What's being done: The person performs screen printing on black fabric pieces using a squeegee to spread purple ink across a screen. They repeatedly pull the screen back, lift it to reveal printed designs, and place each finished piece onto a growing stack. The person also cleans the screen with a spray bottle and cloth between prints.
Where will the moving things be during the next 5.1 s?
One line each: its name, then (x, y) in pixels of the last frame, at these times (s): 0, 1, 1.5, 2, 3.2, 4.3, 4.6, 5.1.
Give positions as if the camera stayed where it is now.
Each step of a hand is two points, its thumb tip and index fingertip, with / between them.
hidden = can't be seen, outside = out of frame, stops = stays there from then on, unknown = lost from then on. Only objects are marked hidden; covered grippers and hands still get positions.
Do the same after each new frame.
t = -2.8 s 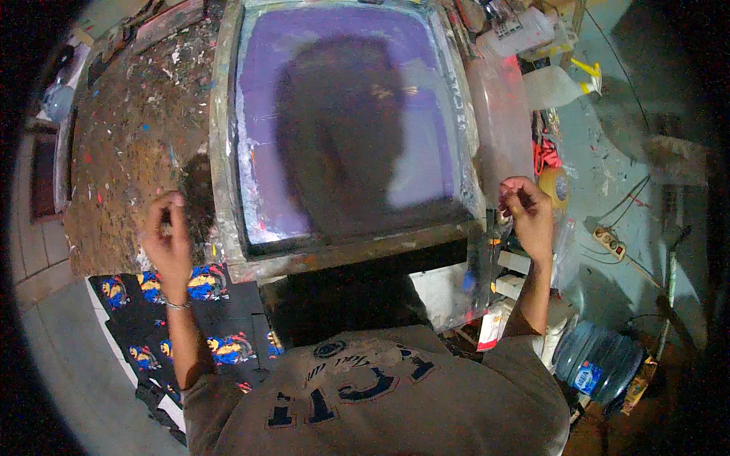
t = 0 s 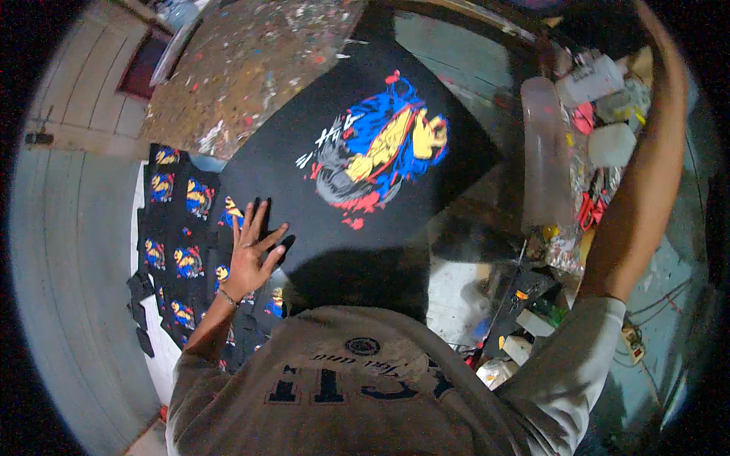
purple printing screen in wooden frame: hidden hidden hidden hidden (428, 14) (414, 106) stops
black fabric piece with colorful print: (365, 160) (239, 270) (188, 211) (203, 211) (203, 211) (203, 211) (203, 211) hidden
left hand: (280, 248)/(277, 221) (205, 292)/(213, 296) (149, 235)/(152, 232) (231, 234)/(235, 234) (391, 128)/(380, 106) (359, 214)/(355, 189) (361, 156)/(356, 142) (354, 70)/(365, 56)

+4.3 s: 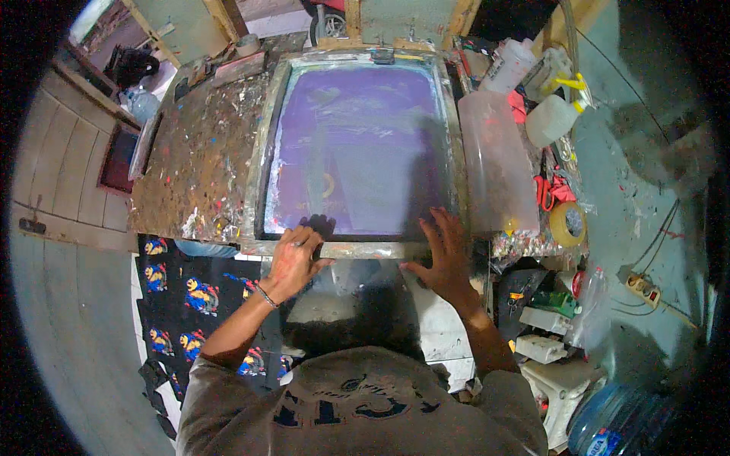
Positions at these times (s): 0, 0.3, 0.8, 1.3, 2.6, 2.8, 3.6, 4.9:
clear plastic film with tape: (371, 188) (371, 188) (371, 188) (369, 182) (368, 183) (371, 185) (373, 175) (366, 174)
left hand: (328, 263)/(319, 242) (316, 212)/(309, 201) (300, 138)/(306, 122) (292, 125)/(292, 123) (309, 118)/(311, 110) (302, 114)/(302, 114) (304, 120)/(303, 119) (354, 121)/(356, 119)
right hand: (407, 258)/(421, 219) (425, 209)/(429, 182) (427, 108)/(424, 97) (430, 106)/(429, 96) (441, 100)/(437, 98) (442, 104)/(438, 103) (414, 169)/(409, 160) (437, 150)/(436, 148)

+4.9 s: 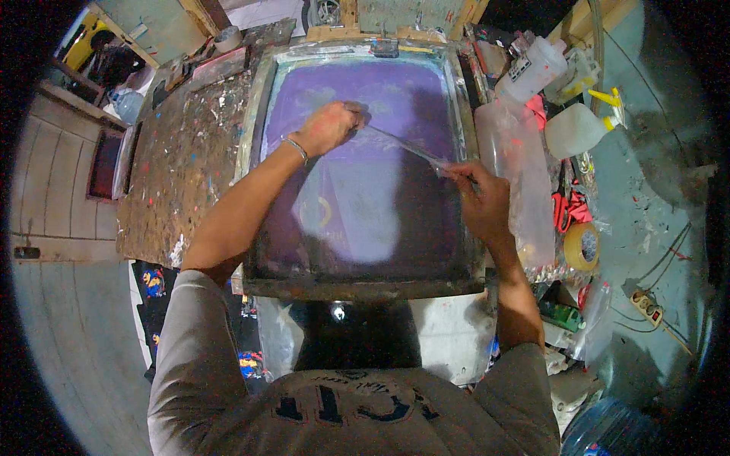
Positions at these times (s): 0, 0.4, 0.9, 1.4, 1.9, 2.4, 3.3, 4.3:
clear plastic film with tape: (365, 188) (375, 187) (380, 190) (369, 200) (356, 199) (357, 202) (363, 220) (396, 216)
left hand: (350, 128)/(352, 126) (345, 151)/(351, 141) (337, 165)/(345, 152) (312, 163)/(329, 149) (284, 132)/(294, 109) (301, 192)/(303, 172) (280, 227)/(284, 220) (412, 160)/(408, 179)
right hand: (451, 173)/(448, 168) (449, 199)/(446, 195) (442, 203)/(442, 195) (367, 268)/(367, 252) (362, 299)/(359, 283) (425, 261)/(424, 255) (478, 219)/(477, 213) (389, 223)/(420, 204)

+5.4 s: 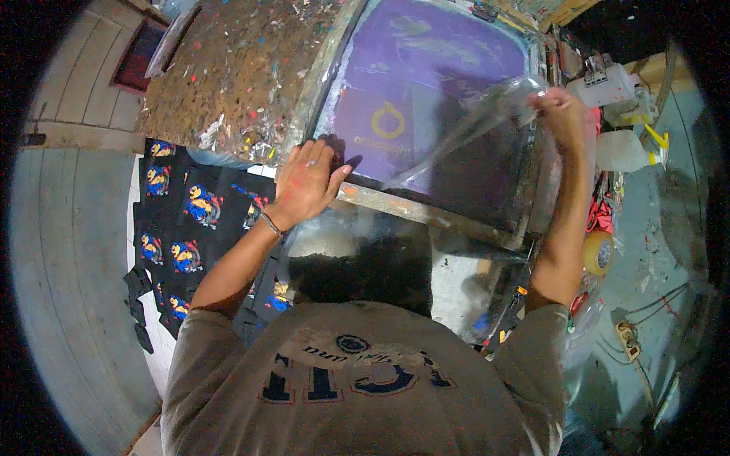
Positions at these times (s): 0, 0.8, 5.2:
clear plastic film with tape: (473, 125) (396, 109) hidden
left hand: (345, 169)/(330, 160) (340, 164)/(329, 158) (262, 243)/(258, 235)
right hand: (531, 96)/(537, 101) outside unknown

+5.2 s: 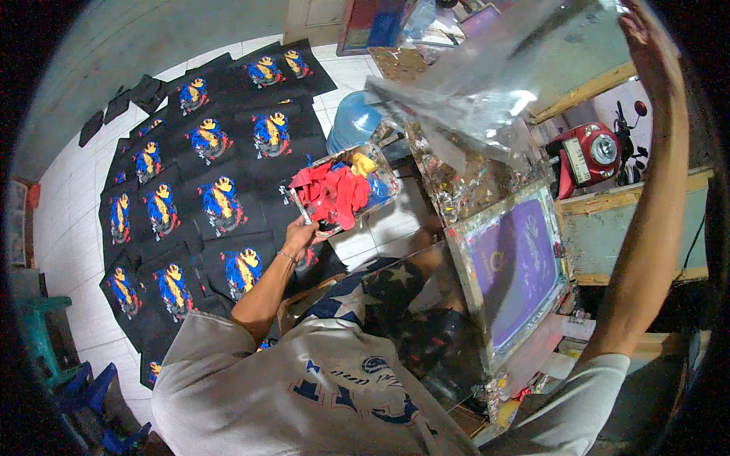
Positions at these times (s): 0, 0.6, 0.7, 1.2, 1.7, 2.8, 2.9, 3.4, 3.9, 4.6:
clear plastic film with tape: hidden (389, 140) (371, 157) (366, 168) (362, 190) hidden hidden hidden hidden hidden
small bin of red rags: (342, 190) (332, 190) (327, 190) (328, 194) (317, 214) (325, 202) hidden hidden hidden hidden
small red cloth: hidden hidden hidden hidden hidden hidden hidden hidden (552, 378) (525, 399)
left hand: (318, 224)/(318, 214) (311, 223)/(309, 209) (310, 223)/(309, 210) (311, 228)/(314, 217) (307, 241)/(310, 236) (346, 227)/(344, 225) (355, 220)/(353, 221) (335, 204)/(335, 208) (364, 108)/(365, 103) (421, 139)/(424, 135)

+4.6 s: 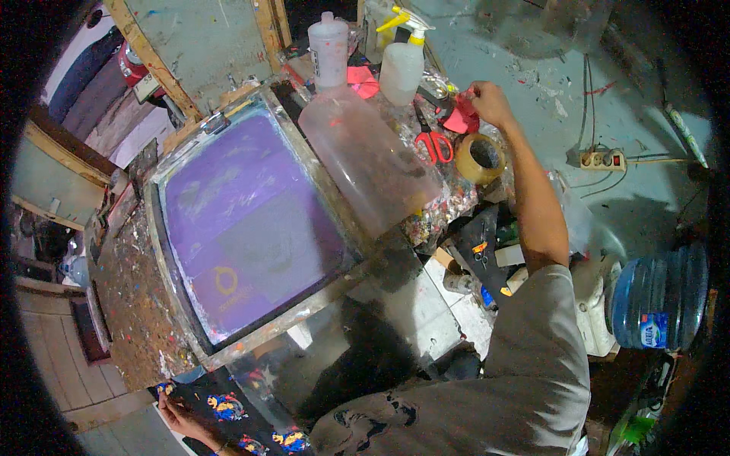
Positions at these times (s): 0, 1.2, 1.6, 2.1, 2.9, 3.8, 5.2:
small red cloth: (461, 115) (320, 364) (291, 358) (261, 368) (107, 265) (133, 304) (320, 234)
white spray bottle with yellow nozzle: (401, 71) (401, 71) (401, 71) (418, 66) (121, 247) (171, 326) (231, 405)
left hand: (163, 399)/(160, 391) (301, 340)/(313, 331) (277, 337)/(273, 324) (255, 354)/(257, 353) (149, 318)/(101, 292) (155, 336)/(143, 327) (235, 371)/(236, 348)
right hand: (461, 96)/(467, 96) (324, 369)/(303, 337) (326, 288)/(307, 259) (432, 44)/(442, 40) (87, 280)/(91, 238) (138, 316)/(136, 314) (310, 227)/(310, 228)

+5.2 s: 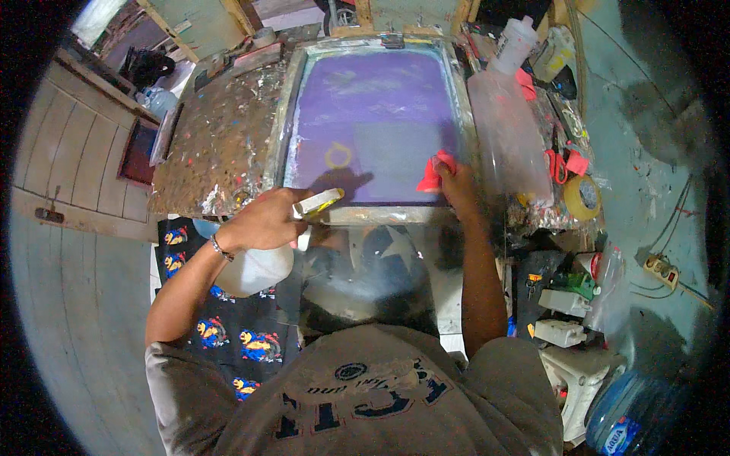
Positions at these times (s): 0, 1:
small red cloth: (436, 172) (483, 174)
white spray bottle with yellow nozzle: (260, 262) (307, 195)
left hand: (304, 225)/(316, 209) (347, 159)/(347, 158)
right hand: (433, 160)/(429, 163) (484, 160)/(481, 162)

